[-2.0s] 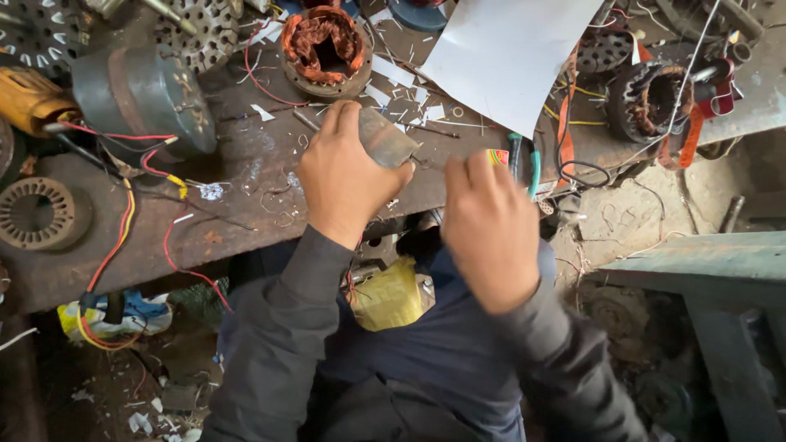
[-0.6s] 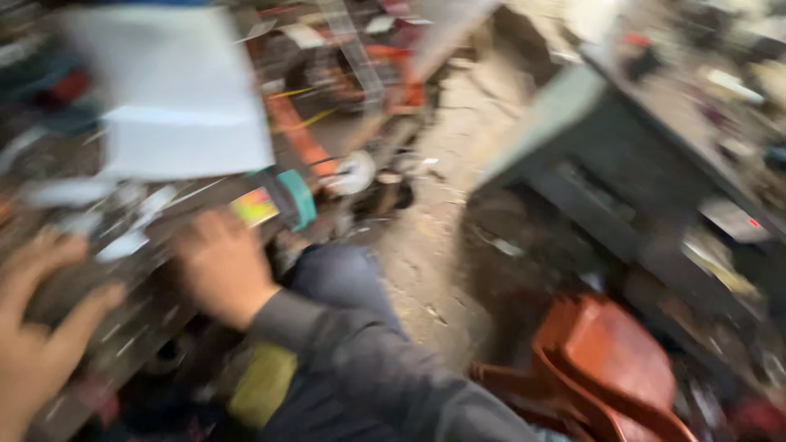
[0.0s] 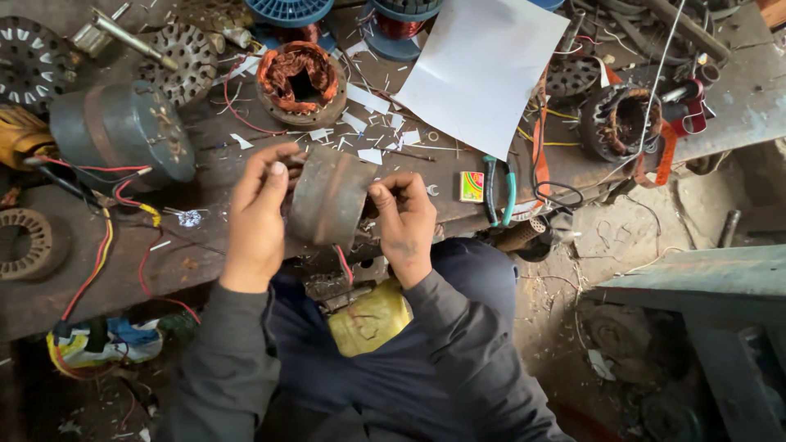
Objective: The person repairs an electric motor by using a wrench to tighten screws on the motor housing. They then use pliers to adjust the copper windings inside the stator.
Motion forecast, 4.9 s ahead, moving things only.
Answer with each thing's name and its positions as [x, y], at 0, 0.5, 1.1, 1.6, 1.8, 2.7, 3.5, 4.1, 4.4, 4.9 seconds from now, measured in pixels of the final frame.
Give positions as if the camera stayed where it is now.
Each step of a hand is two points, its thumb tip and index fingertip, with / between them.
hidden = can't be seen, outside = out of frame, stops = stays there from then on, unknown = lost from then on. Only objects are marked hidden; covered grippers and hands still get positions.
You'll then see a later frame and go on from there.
small grey electric motor with rusty band, shaft and lead wires: [329, 196] [323, 199] [325, 202] [323, 201] [328, 199] [340, 184] [343, 192] stops
left hand: [280, 163]/[294, 148] [289, 160]/[281, 173] [289, 164]/[283, 167] [288, 176]/[286, 170] [290, 172]/[287, 165] [346, 227]/[293, 184] [365, 207]/[346, 167] [356, 179]/[361, 165] [361, 182]/[358, 169] [381, 177]/[371, 163]
right hand: [375, 185]/[382, 182] [367, 195]/[369, 176] [369, 190]/[373, 181] [369, 188]/[367, 174] [371, 188]/[372, 175] [438, 179]/[441, 168] [434, 197]/[439, 189] [427, 208]/[418, 200] [420, 194]/[417, 183] [441, 178]/[433, 168]

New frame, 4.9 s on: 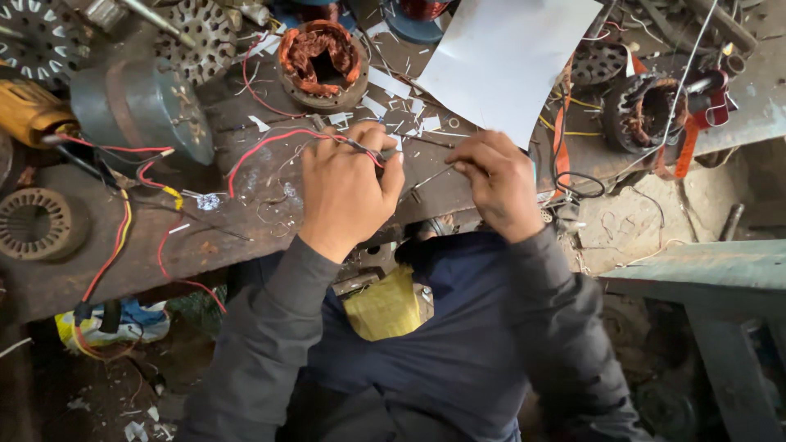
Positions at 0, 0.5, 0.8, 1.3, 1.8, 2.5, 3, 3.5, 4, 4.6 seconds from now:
small silver wrench: [440, 173] [425, 195] [421, 202] [421, 191] [416, 202] [412, 203] [409, 204] [423, 207] [423, 164] [430, 168]
left hand: [398, 159]/[388, 145] [409, 140]/[387, 136] [406, 141]/[383, 137] [389, 150]/[379, 138] [394, 142]/[373, 136] [399, 139]/[378, 131] [399, 139]/[378, 133] [398, 140]/[381, 132] [398, 140]/[367, 131] [398, 139]/[370, 133]
right hand: [458, 162]/[451, 151] [415, 228]/[432, 190] [414, 227]/[411, 206] [432, 193]/[439, 181] [412, 235]/[420, 240] [472, 190]/[476, 198] [395, 227]/[407, 215] [413, 232]/[405, 214] [428, 168]/[429, 152] [439, 179]/[429, 164]

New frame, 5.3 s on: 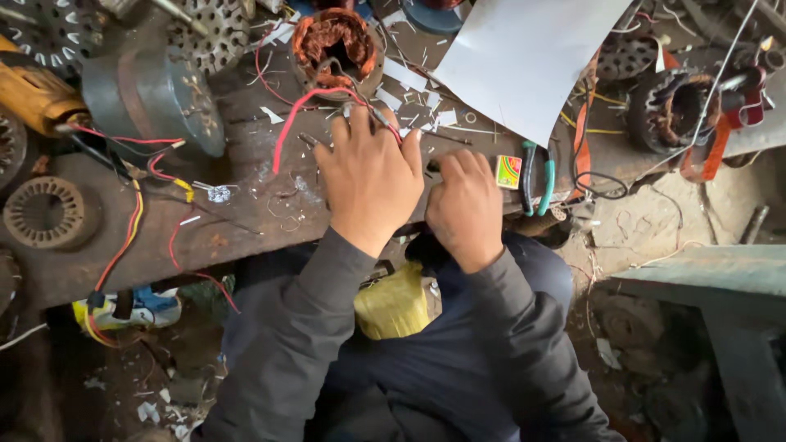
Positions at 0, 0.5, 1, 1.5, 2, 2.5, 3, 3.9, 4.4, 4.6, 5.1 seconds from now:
small grey electric motor with rusty band, shaft and lead wires: [372, 157] [369, 166] [366, 165] [370, 173] [368, 172] [369, 167] [368, 163] [375, 181] [391, 195] [373, 195] [379, 193]
left hand: [415, 132]/[385, 122] [411, 141]/[383, 134] [412, 136]/[384, 132] [412, 143]/[388, 137] [412, 140]/[383, 135] [413, 139]/[382, 135] [411, 138]/[381, 139] [400, 159]/[388, 148] [419, 219]/[365, 131] [405, 219]/[345, 130] [414, 209]/[349, 124]
right hand: [453, 177]/[444, 161] [462, 179]/[455, 164] [463, 178]/[455, 161] [458, 180]/[451, 164] [447, 190]/[445, 158] [457, 185]/[452, 168] [456, 193]/[453, 167] [420, 180]/[417, 157] [414, 193]/[414, 168] [409, 208]/[411, 177] [417, 190]/[424, 177]

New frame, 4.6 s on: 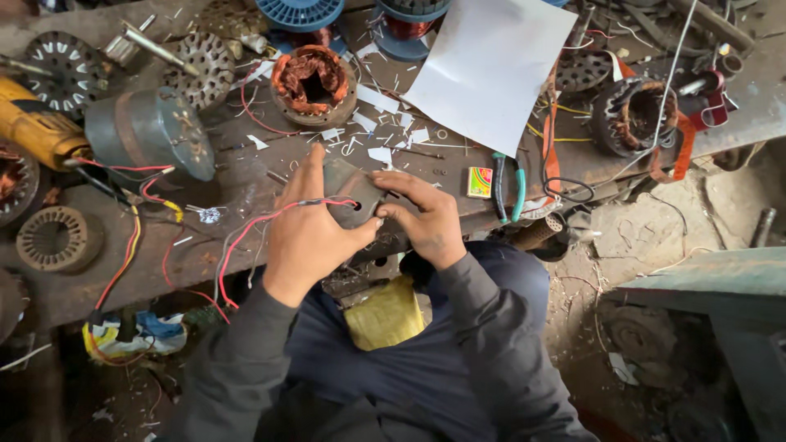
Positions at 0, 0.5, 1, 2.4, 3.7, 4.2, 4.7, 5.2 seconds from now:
small grey electric motor with rusty band, shaft and lead wires: [345, 200] [350, 197] [341, 199] [344, 203] [344, 194] [348, 197] [351, 196] [353, 181]
left hand: [375, 220]/[314, 142] [381, 210]/[318, 137] [311, 161]/[319, 155] [320, 162]/[319, 159] [326, 152]/[326, 149] [336, 142]/[323, 156] [338, 137]/[326, 155] [378, 254]/[303, 202]
right hand: [382, 213]/[381, 183] [387, 195]/[391, 182] [393, 185]/[391, 175] [391, 193]/[394, 181] [391, 183]/[395, 169] [394, 185]/[400, 172] [400, 184]/[405, 172] [446, 167]/[444, 159]

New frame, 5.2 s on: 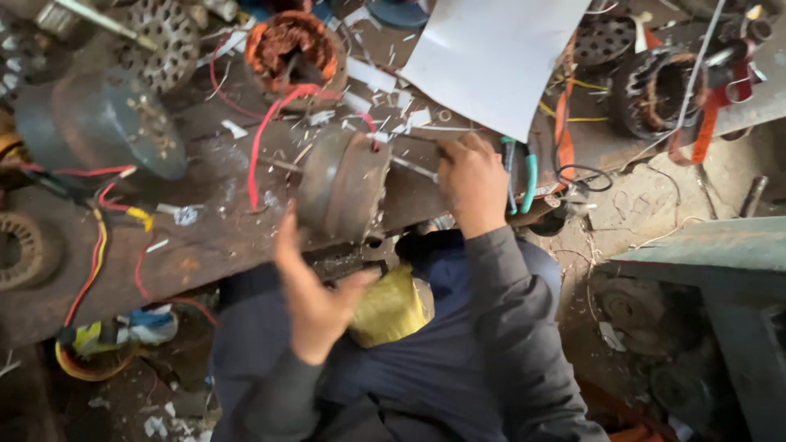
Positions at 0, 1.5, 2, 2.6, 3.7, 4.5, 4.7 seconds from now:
small silver wrench: [420, 171] [422, 179] [409, 187] [407, 178] [410, 163] [376, 187] [394, 185]
left hand: [375, 268]/[284, 212] [365, 217]/[327, 149] [361, 214]/[322, 152] [364, 222]/[328, 157] [367, 206]/[319, 145] [374, 203]/[307, 141] [370, 218]/[312, 144]
right hand: [446, 157]/[444, 147] [450, 169]/[445, 167] [416, 184]/[408, 182] [427, 160]/[415, 159] [442, 144]/[450, 150] [369, 237]/[386, 195] [388, 200]/[400, 167]

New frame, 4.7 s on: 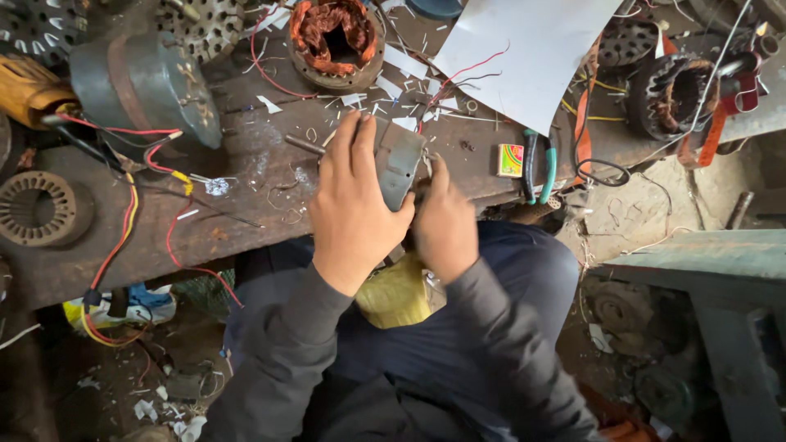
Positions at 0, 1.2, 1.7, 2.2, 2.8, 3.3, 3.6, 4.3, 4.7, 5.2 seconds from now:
small silver wrench: [429, 169] [424, 178] [426, 188] [412, 188] [451, 148] hidden hidden hidden hidden hidden
left hand: [409, 197]/[368, 119] [404, 196]/[367, 120] [404, 195]/[371, 117] [403, 194]/[366, 117] [421, 216]/[371, 116] [409, 196]/[370, 108] [411, 191]/[371, 110] [419, 184]/[380, 109] stops
right hand: [420, 185]/[434, 153] [414, 187]/[432, 190] [420, 199]/[431, 207] [405, 219]/[391, 232] [450, 169]/[475, 167] [459, 165]/[454, 158] [464, 162]/[452, 150] [461, 149]/[452, 128] [455, 150]/[443, 125] [445, 151]/[444, 131]

